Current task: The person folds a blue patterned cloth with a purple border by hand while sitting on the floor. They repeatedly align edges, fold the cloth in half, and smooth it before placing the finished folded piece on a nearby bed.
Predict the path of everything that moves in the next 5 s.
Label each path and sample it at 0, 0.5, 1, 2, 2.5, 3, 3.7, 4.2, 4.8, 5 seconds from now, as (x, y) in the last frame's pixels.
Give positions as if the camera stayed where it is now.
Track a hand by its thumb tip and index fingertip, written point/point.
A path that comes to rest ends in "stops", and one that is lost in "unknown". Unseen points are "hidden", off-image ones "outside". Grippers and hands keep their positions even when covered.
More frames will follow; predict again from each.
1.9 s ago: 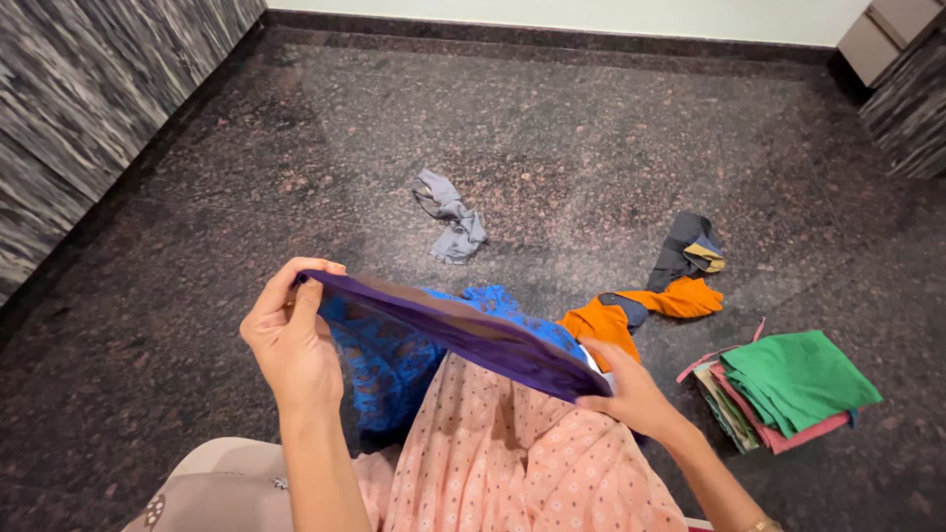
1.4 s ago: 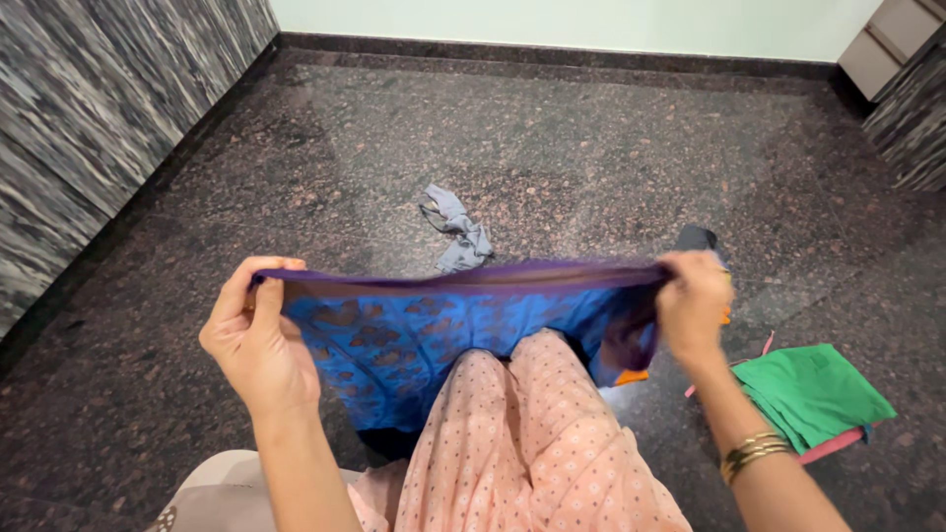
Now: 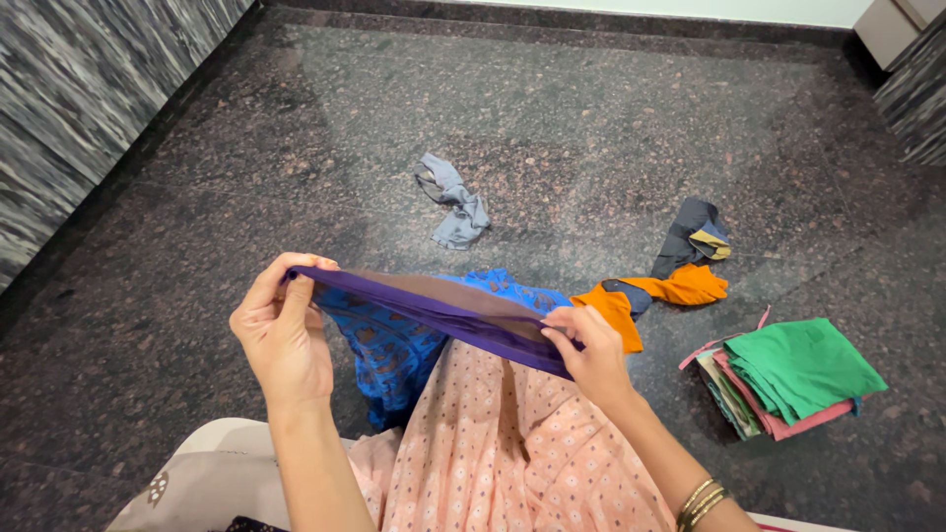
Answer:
right hand: (547, 333)/(553, 319) (521, 355)/(529, 337) (526, 342)/(526, 333) (545, 334)/(548, 329) (551, 316)/(548, 308) (522, 354)/(529, 339) (514, 353)/(518, 338) (541, 335)/(543, 328) (558, 322)/(552, 312) (537, 346)/(538, 340)

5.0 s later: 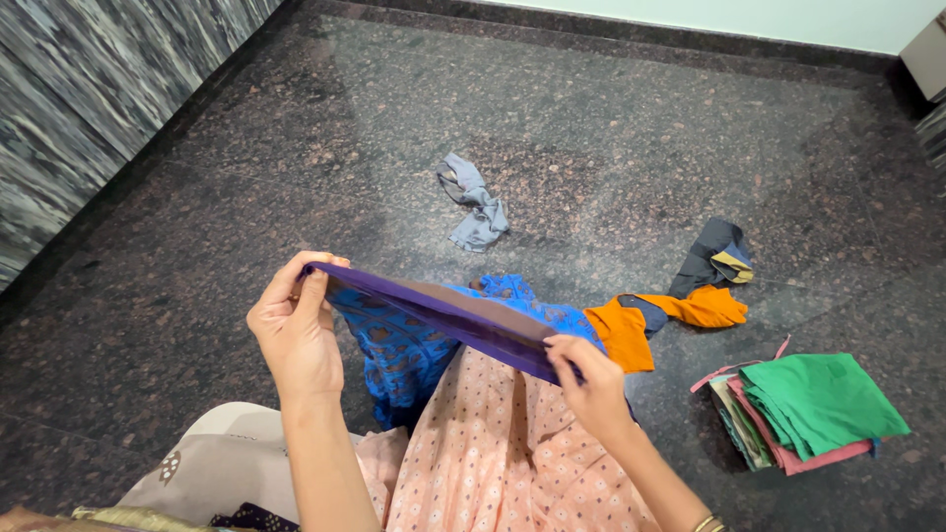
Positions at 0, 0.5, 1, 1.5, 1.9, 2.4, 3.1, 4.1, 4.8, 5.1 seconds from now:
blue patterned cloth with purple border: (438, 325) (439, 325) (438, 326) (437, 326) (436, 325) (437, 327) (432, 328) (438, 317) (497, 378) (487, 302)
left hand: (322, 268)/(321, 251) (321, 269)/(320, 253) (321, 271)/(320, 254) (320, 272)/(319, 255) (319, 272)/(318, 255) (319, 270)/(317, 255) (307, 270)/(306, 254) (315, 267)/(319, 253) (550, 329)/(562, 321) (444, 239)/(464, 230)
right hand: (552, 354)/(554, 348) (529, 361)/(541, 343) (534, 362)/(539, 344) (543, 351)/(545, 342) (544, 350)/(547, 342) (561, 332)/(569, 332) (543, 378)/(550, 361) (580, 301)/(582, 294) (538, 307)/(530, 309) (547, 360)/(579, 350)

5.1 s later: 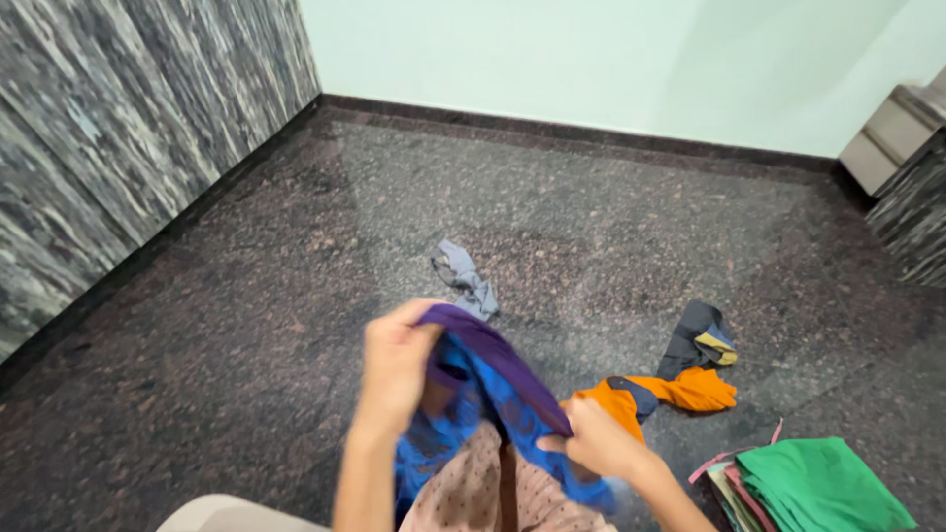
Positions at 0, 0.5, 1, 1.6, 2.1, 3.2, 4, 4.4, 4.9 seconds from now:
blue patterned cloth with purple border: (480, 387) (511, 358) (470, 429) (478, 427) (479, 402) stops
left hand: (440, 328)/(458, 320) (383, 315)/(396, 295) (381, 365)/(393, 354) (402, 355)/(414, 343) (389, 353)/(396, 342) (413, 352)/(424, 345) stops
right hand: (541, 447)/(573, 437) (748, 346)/(746, 322) (614, 505)/(604, 492) (581, 502)/(590, 468) (651, 467)/(662, 449) (645, 466)/(657, 464) (655, 492)/(649, 482) (643, 491)/(633, 477) (639, 488)/(628, 468)

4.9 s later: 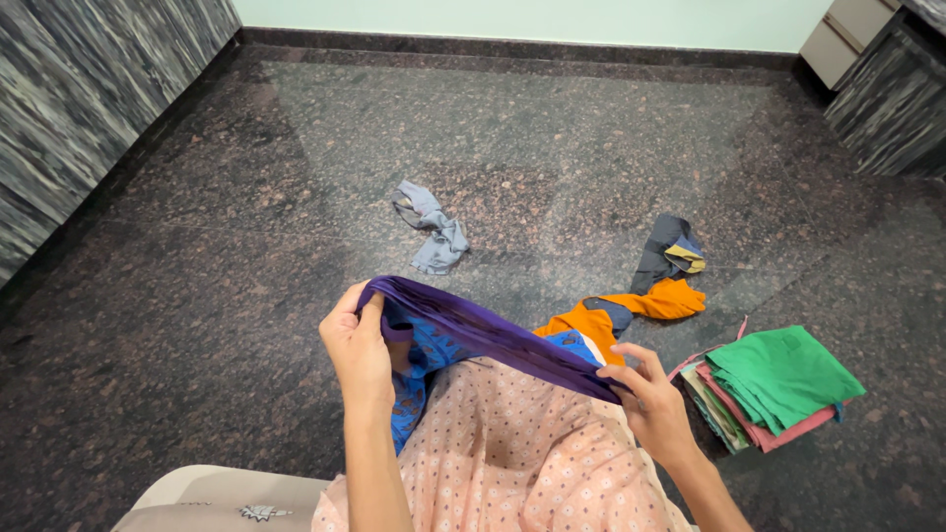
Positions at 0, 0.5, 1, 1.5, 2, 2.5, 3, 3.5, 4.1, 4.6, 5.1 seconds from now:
blue patterned cloth with purple border: (458, 334) (459, 334) (467, 334) (481, 331) (474, 257) (421, 75) (453, 35) (515, 61) (420, 319) (460, 317) (471, 318)
left hand: (379, 289)/(390, 282) (378, 288)/(389, 282) (380, 291)/(391, 284) (407, 290)/(418, 282) (297, 58)/(309, 46) outside outside outside (442, 231)/(465, 246) (491, 322)/(493, 318) (527, 340)/(521, 326)
right hand: (616, 392)/(604, 375) (615, 391)/(606, 377) (631, 374)/(637, 371) (653, 356)/(655, 361) (735, 135)/(737, 122) outside outside outside (529, 308)/(541, 299) (532, 357)/(551, 349) (539, 352)/(561, 339)

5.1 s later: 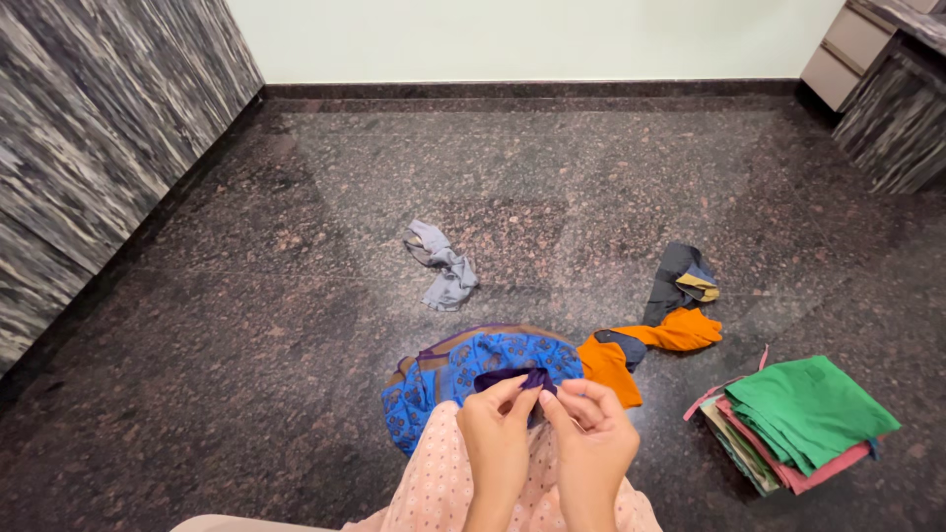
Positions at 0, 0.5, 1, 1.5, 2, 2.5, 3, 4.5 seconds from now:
blue patterned cloth with purple border: (480, 366) (498, 361) (483, 297) (469, 356) (462, 395) (464, 375) (476, 377) (500, 366)
left hand: (534, 388)/(529, 373) (502, 299)/(500, 286) (460, 178)/(466, 152) (435, 273)/(437, 252) (403, 320)/(404, 315) (396, 289)/(396, 274) (427, 283)/(425, 263) (453, 287)/(454, 267)
right hand: (547, 398)/(568, 385) (535, 391)/(515, 354) (401, 301)/(401, 289) (556, 419)/(568, 393) (518, 411)/(500, 393) (556, 438)/(525, 395) (540, 447)/(570, 414) (579, 426)/(583, 420)

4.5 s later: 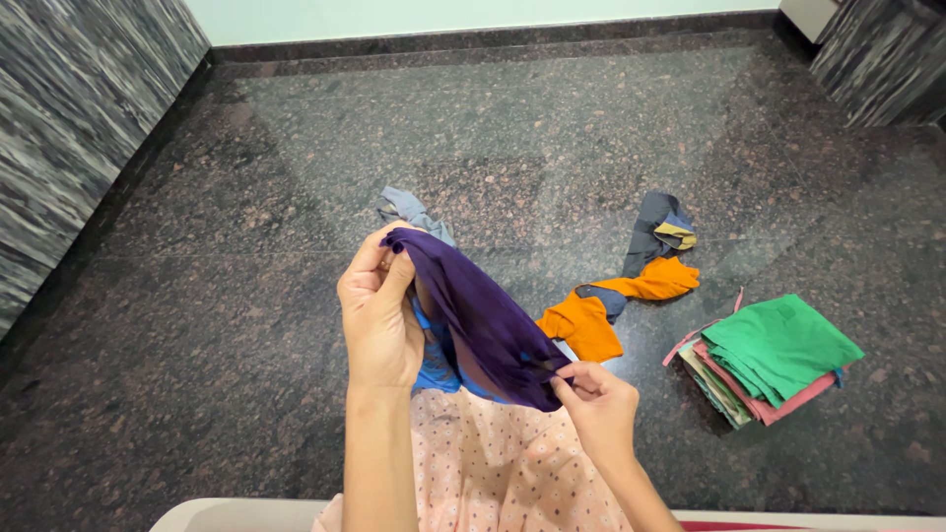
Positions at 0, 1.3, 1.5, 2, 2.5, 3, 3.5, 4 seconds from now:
blue patterned cloth with purple border: (470, 328) (464, 328) (464, 328) (464, 331) (470, 326) (449, 313) (377, 134) (413, 14)
left hand: (410, 248)/(410, 228) (397, 253)/(397, 231) (397, 252)/(397, 233) (397, 256)/(398, 235) (396, 259)/(393, 233) (364, 230)/(360, 204) outside outside
right hand: (556, 381)/(559, 375) (562, 377)/(557, 367) (559, 375)/(559, 361) (553, 375)/(553, 361) (585, 365)/(588, 363) (604, 311)/(609, 298) outside outside

